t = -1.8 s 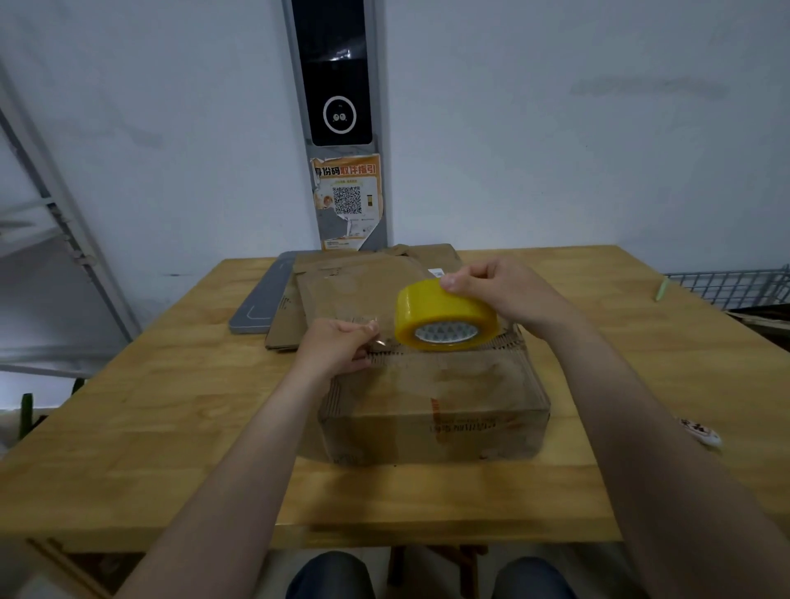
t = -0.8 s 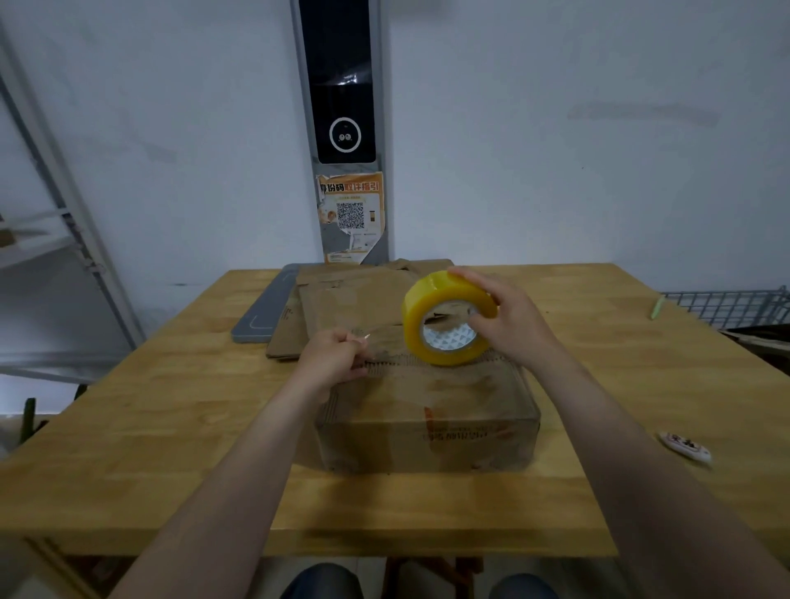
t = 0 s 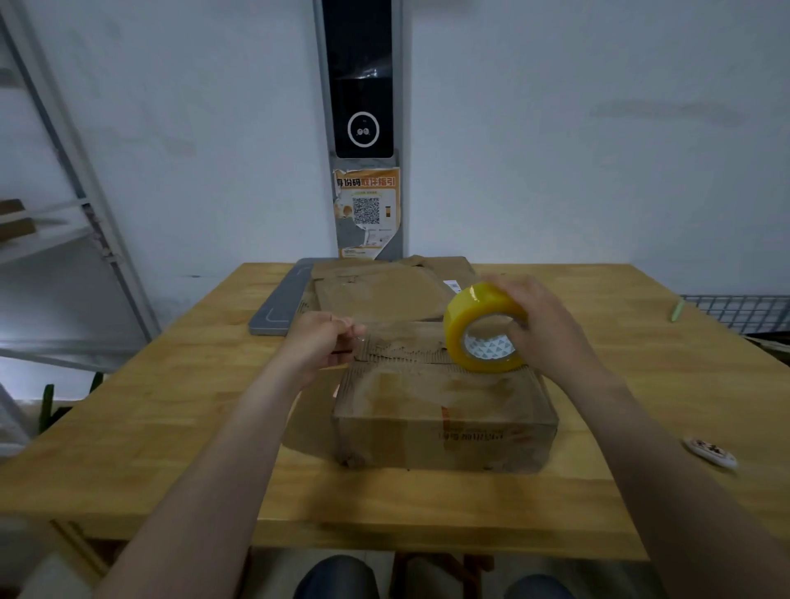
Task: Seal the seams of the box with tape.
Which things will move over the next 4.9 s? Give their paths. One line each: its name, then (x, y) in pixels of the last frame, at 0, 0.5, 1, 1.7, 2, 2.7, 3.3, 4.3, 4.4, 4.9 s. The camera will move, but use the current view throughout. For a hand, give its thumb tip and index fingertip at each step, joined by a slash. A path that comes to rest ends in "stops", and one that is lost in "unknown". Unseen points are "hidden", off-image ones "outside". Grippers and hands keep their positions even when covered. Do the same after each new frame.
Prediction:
yellow tape roll: (486, 329) (461, 328) (447, 333) (448, 332) (447, 333) (451, 328) (447, 328) (428, 326) (427, 329) (423, 334)
brown cardboard box: (444, 399) (444, 399) (444, 399) (444, 399) (444, 399) (447, 398) (451, 400) (431, 409) stops
left hand: (345, 322)/(355, 329) (305, 325)/(314, 338) (309, 367)/(317, 376) (343, 385)/(345, 399) (337, 381)/(344, 387) (392, 379)/(378, 349) (430, 375)/(398, 343) (402, 384)/(349, 341) (401, 384)/(349, 343) (401, 381)/(383, 355)
right hand: (512, 320)/(488, 268) (489, 320)/(454, 277) (471, 318)/(428, 282) (475, 319)/(431, 282) (475, 320)/(433, 282) (477, 326)/(456, 277) (460, 333)/(467, 279) (443, 317)/(425, 278) (444, 319)/(423, 282) (441, 326)/(415, 289)

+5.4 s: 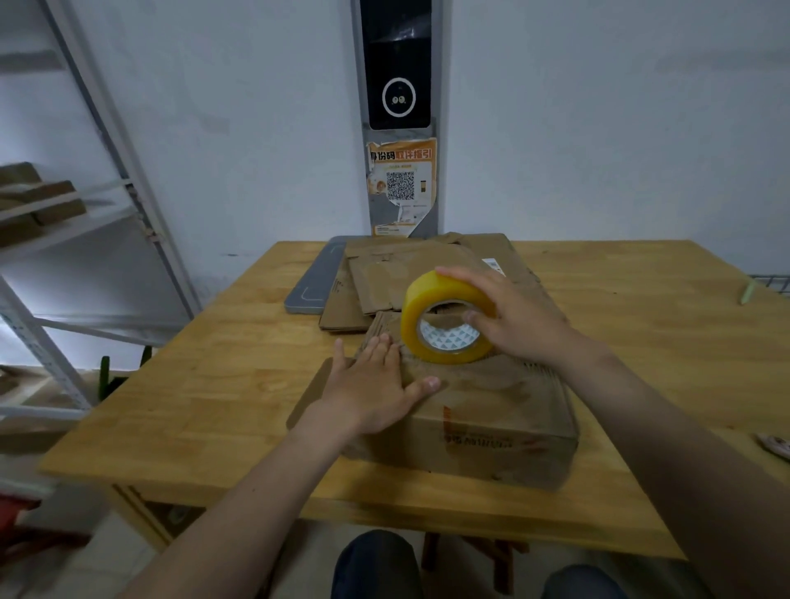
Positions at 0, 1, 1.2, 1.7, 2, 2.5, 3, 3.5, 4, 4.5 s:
yellow tape roll: (448, 317) (543, 326) (536, 327) (529, 328) (492, 331) (486, 337) (506, 339) (577, 352) (609, 416) (580, 419)
brown cardboard box: (454, 399) (460, 401) (459, 402) (454, 399) (421, 408) (402, 410) (402, 410) (404, 409) stops
left hand: (438, 375)/(396, 339) (461, 381)/(420, 340) (486, 384)/(443, 342) (532, 387)/(464, 334) (493, 392)/(441, 339) (467, 394)/(417, 343) (471, 397)/(429, 343) (472, 397)/(428, 342) (472, 393)/(428, 341) (542, 406)/(497, 350)
right hand: (461, 308)/(438, 264) (561, 325)/(541, 263) (554, 327)/(534, 267) (543, 341)/(566, 278) (505, 342)/(527, 284) (504, 337)/(500, 282) (496, 334)/(463, 301) (560, 343)/(528, 319) (591, 400)/(549, 379) (557, 407)/(521, 382)

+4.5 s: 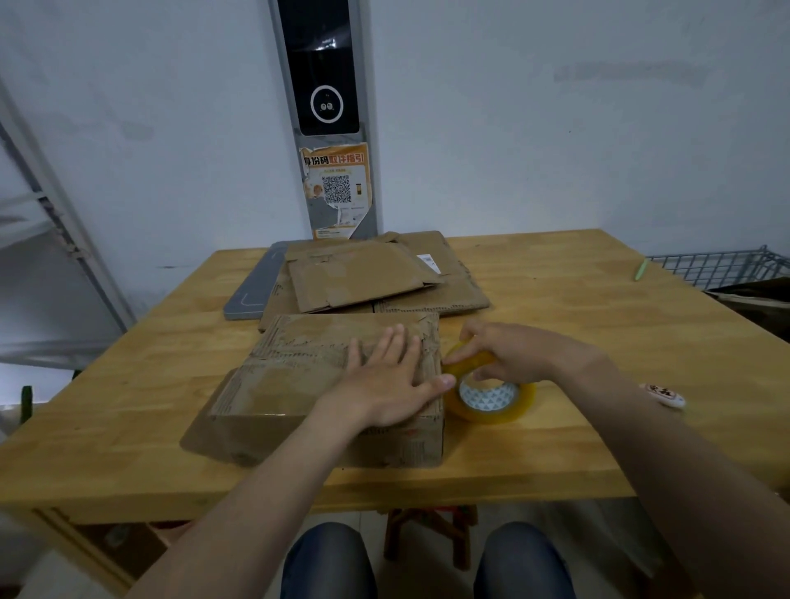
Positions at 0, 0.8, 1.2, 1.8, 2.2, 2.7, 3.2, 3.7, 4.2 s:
yellow tape roll: (489, 385) (473, 438) (457, 444) (452, 433) (451, 495) (288, 517) (418, 428) (446, 401) (430, 392)
brown cardboard box: (336, 390) (314, 397) (307, 401) (312, 390) (315, 389) (210, 345) (387, 265) (441, 305) (446, 301)
left hand: (450, 376)/(417, 333) (396, 422)/(403, 357) (378, 421)/(334, 362) (324, 391)/(227, 362) (316, 403)/(239, 353) (203, 389)/(157, 344) (354, 290)/(346, 249) (427, 326)/(414, 294) (424, 323)/(415, 302)
right hand: (469, 377)/(439, 360) (465, 435)/(430, 388) (410, 420)/(412, 401) (384, 379)/(373, 320) (395, 400)/(387, 326) (307, 401)/(304, 323) (435, 322)/(455, 258) (459, 323)/(480, 296) (461, 323)/(450, 305)

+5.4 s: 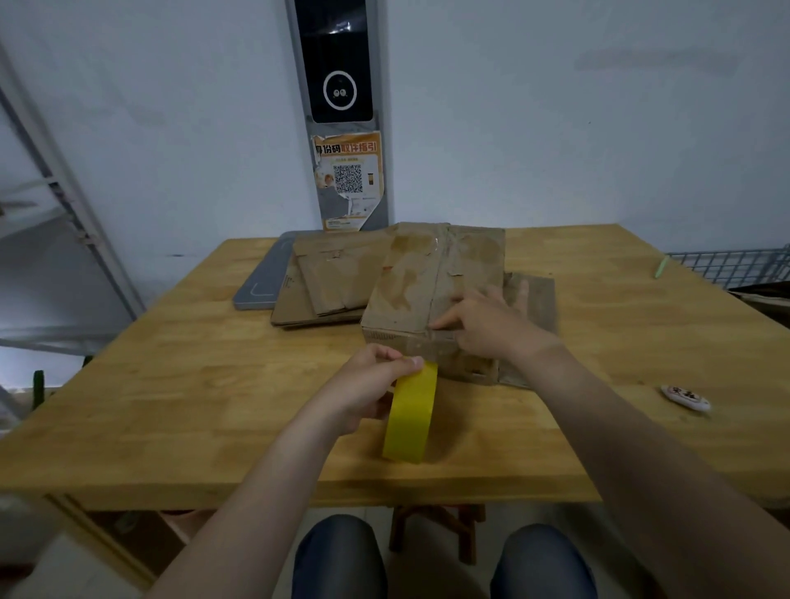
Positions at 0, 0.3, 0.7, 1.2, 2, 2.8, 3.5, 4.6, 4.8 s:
yellow tape roll: (411, 410) (407, 406) (414, 446) (398, 537) (390, 518) (404, 532) (404, 543) stops
brown cardboard box: (437, 299) (437, 299) (429, 305) (409, 358) (402, 358) stops
left hand: (423, 358)/(408, 361) (420, 347)/(408, 359) (420, 380)/(412, 389) (399, 459)/(384, 460) (395, 456)/(397, 443) (406, 464)/(402, 450) (405, 467)/(406, 464) (413, 483)/(399, 460) (410, 472)/(399, 458)
right hand: (457, 329)/(425, 325) (418, 326)/(425, 324) (426, 343)/(419, 329) (380, 394)/(388, 393) (393, 406)/(385, 375) (394, 435)/(385, 374) (382, 421)/(389, 373) (392, 436)/(394, 375) (379, 432)/(395, 373)

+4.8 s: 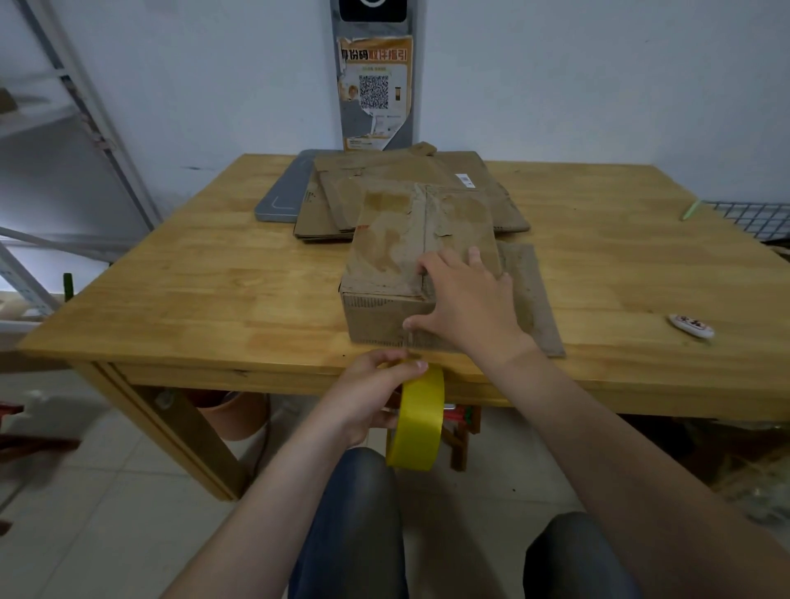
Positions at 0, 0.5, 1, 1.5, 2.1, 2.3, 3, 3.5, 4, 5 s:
yellow tape roll: (416, 416) (419, 415) (422, 418) (429, 418) (428, 421) (428, 421) (423, 422) (419, 422) (379, 430) (331, 261)
small white box cutter: (691, 326) (691, 326) (691, 326) (692, 324) (601, 333) (573, 276) (433, 340) (437, 341) (464, 353) (584, 288)
left hand: (428, 359)/(417, 351) (431, 359)/(426, 356) (436, 363)/(427, 356) (444, 364)/(430, 357) (438, 370)/(427, 360) (439, 371)/(423, 357) (433, 374)/(424, 357) (431, 375)/(426, 360) (386, 382)/(380, 370) (397, 258)/(352, 223)
right hand: (401, 326)/(419, 275) (429, 330)/(421, 272) (562, 288)/(558, 275) (660, 340)/(673, 326) (600, 328)/(594, 331) (573, 283)/(559, 264) (427, 354)/(427, 343) (435, 351)/(441, 343) (453, 362)/(467, 365) (579, 289)/(573, 287)

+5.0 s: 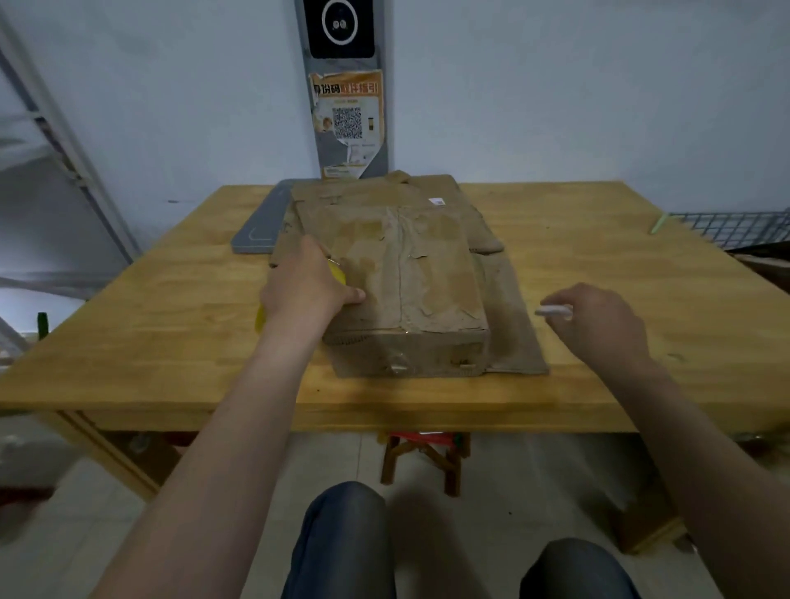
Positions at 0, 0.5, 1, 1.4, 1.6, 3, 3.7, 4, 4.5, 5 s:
yellow tape roll: (300, 296) (316, 299) (320, 302) (312, 305) (298, 303) (446, 405) (464, 383) (491, 392) (568, 369) (570, 341)
small white box cutter: (554, 310) (556, 329) (558, 347) (558, 347) (558, 347) (558, 347) hidden hidden hidden hidden
left hand: (367, 290)/(320, 257) (371, 283)/(319, 252) (360, 281)/(322, 250) (358, 285)/(322, 255) (341, 275)/(306, 246) (385, 322)/(384, 365) (361, 282)/(368, 321) (346, 257)/(356, 290) (292, 301)/(306, 318) (278, 322)/(289, 324)
right hand: (549, 311)/(544, 309) (397, 315)/(398, 288) (410, 377)/(404, 302) (408, 374)/(403, 300) (388, 363)/(395, 293) (423, 429)/(437, 313) (458, 395)/(431, 323) (482, 392)/(444, 335) (548, 374)/(520, 336) (554, 358)/(526, 325)

